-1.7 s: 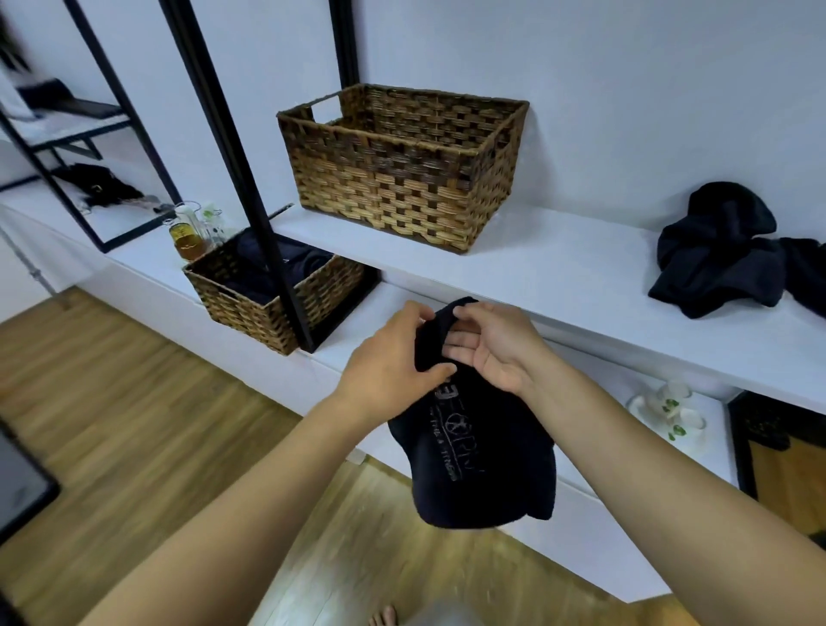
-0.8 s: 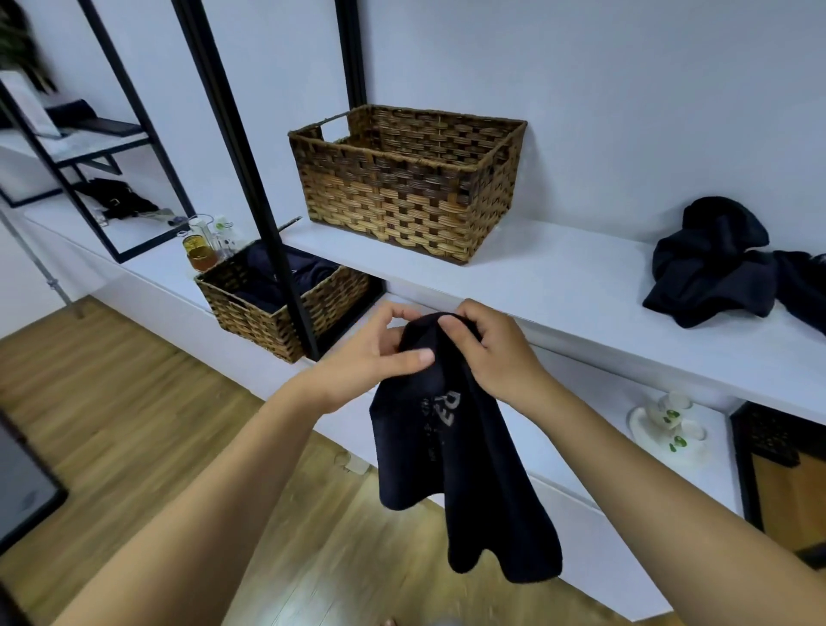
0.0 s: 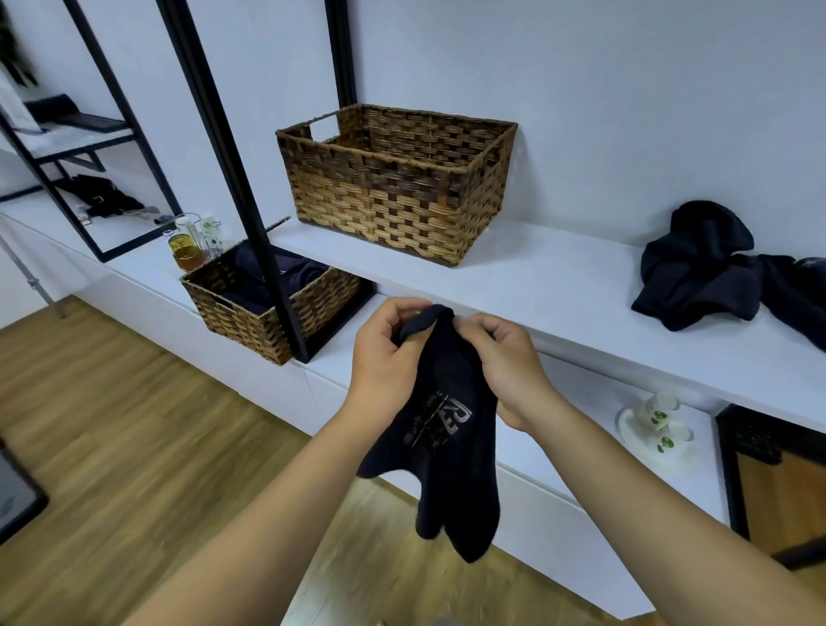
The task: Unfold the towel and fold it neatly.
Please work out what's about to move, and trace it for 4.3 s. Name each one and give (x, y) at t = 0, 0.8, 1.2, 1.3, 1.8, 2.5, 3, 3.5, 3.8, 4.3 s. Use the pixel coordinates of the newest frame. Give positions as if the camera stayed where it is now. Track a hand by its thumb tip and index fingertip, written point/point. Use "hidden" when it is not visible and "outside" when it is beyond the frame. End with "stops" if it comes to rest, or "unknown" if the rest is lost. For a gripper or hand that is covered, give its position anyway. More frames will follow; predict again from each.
navy towel with logo: (445, 426) (441, 408) (456, 397) (458, 393) (458, 404) (451, 385) (462, 389) (418, 325) (391, 296) (400, 296)
left hand: (427, 322)/(429, 308) (434, 322)/(444, 338) (448, 319)/(447, 319) (450, 317)/(446, 316) (454, 319)/(449, 322) (451, 303)/(452, 299) (453, 296)/(458, 303) (361, 199)/(367, 205) (303, 178)/(301, 187) (303, 184)/(303, 191)
right hand: (455, 319)/(447, 334) (474, 309)/(461, 328) (469, 307)/(462, 325) (470, 306)/(462, 322) (463, 309)/(461, 321) (465, 302)/(457, 306) (465, 305)/(462, 305) (508, 364)/(508, 363) (521, 327)/(520, 323) (536, 306)/(519, 317)

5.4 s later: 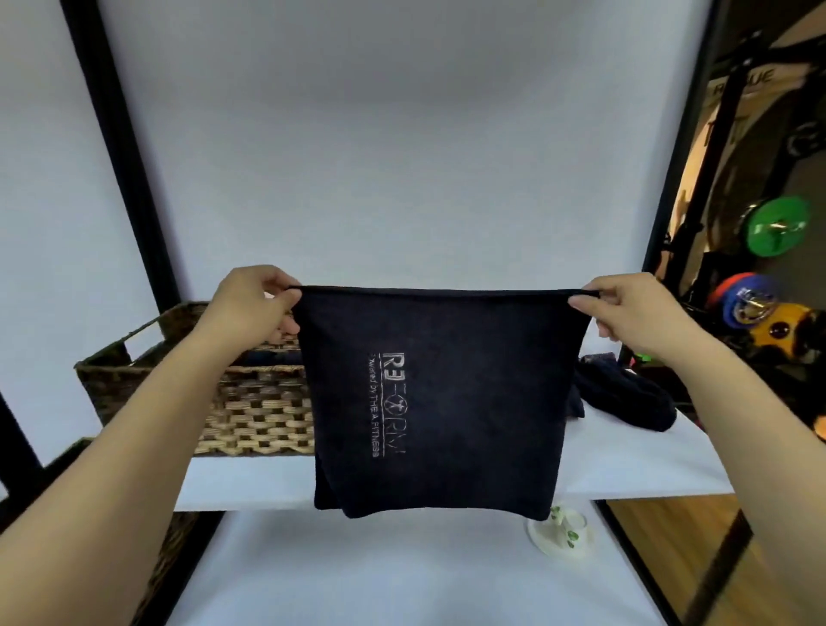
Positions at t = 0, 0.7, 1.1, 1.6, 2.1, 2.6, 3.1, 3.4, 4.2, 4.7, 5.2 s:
navy towel with logo: (441, 398) (480, 272) (496, 371) (485, 426) (463, 416) (433, 403) (436, 410) (440, 409) (421, 368) (420, 385) (453, 380)
left hand: (296, 287)/(298, 288) (370, 202)/(371, 203) (394, 398)/(405, 398) (383, 487)/(392, 483) (405, 447)/(417, 439) (411, 438)/(416, 422) (399, 420)/(411, 408) (400, 415)/(410, 404) (370, 273)/(372, 277) (350, 276)/(354, 282) (378, 267)/(379, 269)
right hand: (577, 294)/(580, 309) (597, 207)/(589, 211) (592, 372)/(591, 378) (602, 451)/(602, 464) (499, 389)/(502, 387) (428, 432)/(416, 427) (488, 448)/(479, 437) (515, 459)/(490, 445) (484, 296)/(495, 296) (490, 284)/(492, 292) (515, 269)/(516, 284)

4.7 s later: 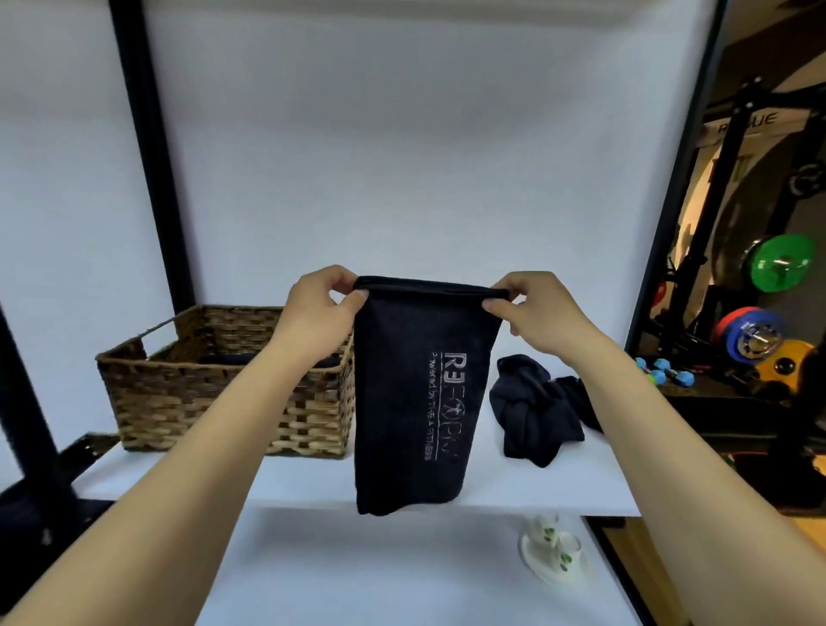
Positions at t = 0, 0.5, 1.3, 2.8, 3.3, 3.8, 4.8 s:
navy towel with logo: (419, 390) (451, 388) (442, 396) (440, 433) (441, 428) stops
left hand: (361, 285)/(364, 291) (386, 279)/(387, 280) (398, 431)/(408, 424) (425, 500)/(417, 470) (439, 488)/(427, 477) (410, 461)/(398, 474) (430, 480)/(433, 466)
right hand: (490, 299)/(491, 306) (513, 287)/(514, 301) (496, 433)/(485, 423) (501, 491)/(485, 469) (479, 468)/(484, 474) (470, 460)/(503, 475) (476, 478)/(465, 471)

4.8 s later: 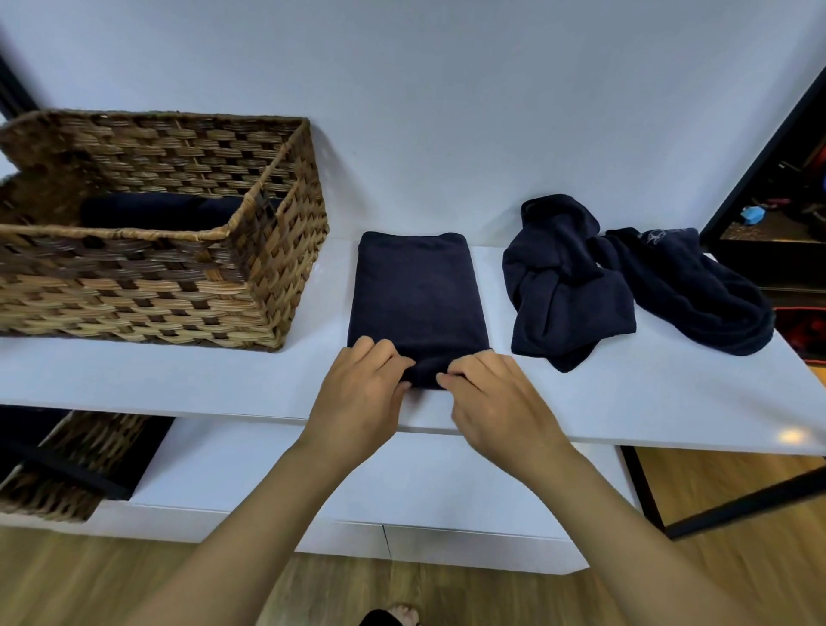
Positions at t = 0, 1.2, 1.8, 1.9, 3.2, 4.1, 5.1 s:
left hand: (401, 382)/(406, 365) (406, 337)/(397, 339) (412, 367)/(402, 360) (411, 353)/(395, 363) (419, 346)/(408, 337) (430, 346)/(402, 337) (418, 288)/(397, 316)
right hand: (465, 387)/(449, 374) (451, 342)/(473, 353) (450, 363)/(458, 350) (447, 354)/(460, 354) (436, 357)/(447, 335) (441, 318)/(454, 327) (435, 319)/(455, 330)

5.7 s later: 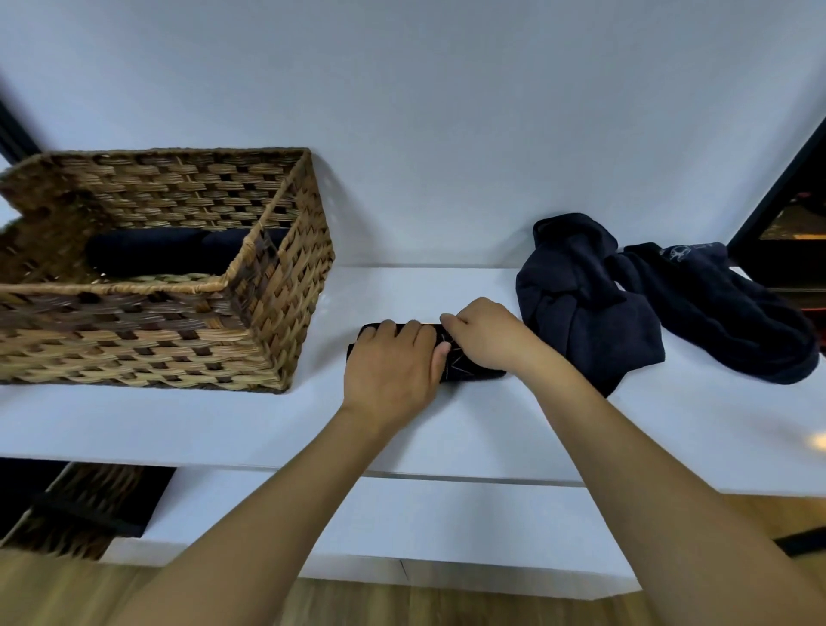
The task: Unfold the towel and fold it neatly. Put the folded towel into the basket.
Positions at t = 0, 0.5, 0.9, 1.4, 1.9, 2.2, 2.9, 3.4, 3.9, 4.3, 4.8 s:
navy towel with logo: (452, 355) (445, 349) (447, 360) (439, 334) (372, 247) (296, 190) (147, 207) (186, 281) (176, 281) stops
left hand: (434, 338)/(413, 355) (444, 310)/(423, 337) (453, 377)/(424, 347) (448, 339)/(423, 335) (366, 277)/(372, 205) (228, 199)/(206, 79) (70, 228)/(55, 200) (106, 283)/(122, 251) (104, 279)/(114, 246) (110, 278)/(116, 250) (110, 276)/(118, 248)
right hand: (450, 311)/(474, 340) (463, 313)/(477, 346) (458, 317)/(478, 337) (445, 336)/(463, 317) (318, 285)/(343, 221) (233, 222)/(225, 160) (135, 227)/(145, 182) (156, 282)/(197, 269) (149, 293)/(201, 251) (160, 289)/(165, 249) (152, 283)/(149, 251)

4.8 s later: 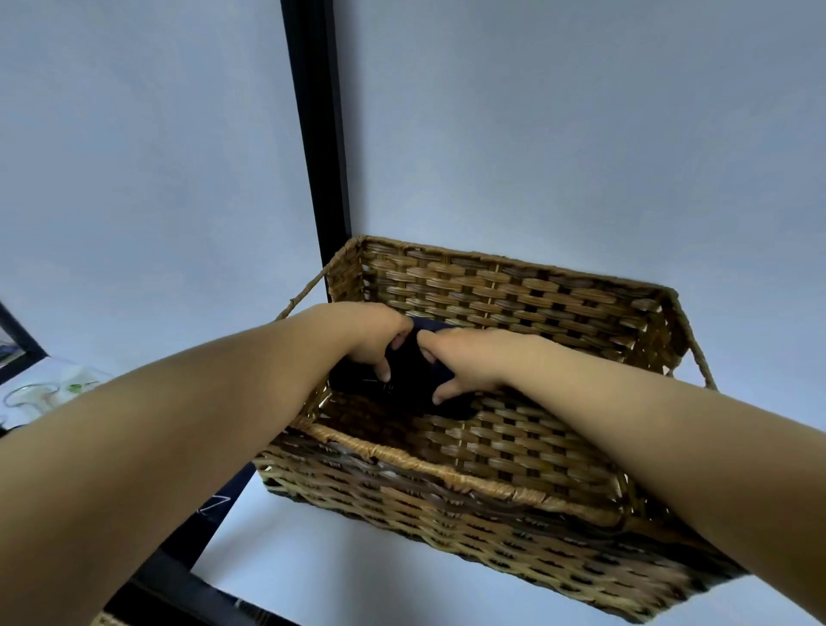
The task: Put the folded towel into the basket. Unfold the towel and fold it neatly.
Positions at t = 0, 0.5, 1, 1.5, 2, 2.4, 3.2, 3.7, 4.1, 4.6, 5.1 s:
navy towel with logo: (410, 381) (432, 382) stops
left hand: (387, 380)/(396, 347) (500, 252)/(510, 133) (642, 274)/(673, 146) outside outside outside outside outside (802, 326)/(795, 323) outside outside
right hand: (437, 401)/(431, 358) (532, 261)/(545, 198) (669, 278)/(701, 183) outside outside outside outside outside outside outside outside

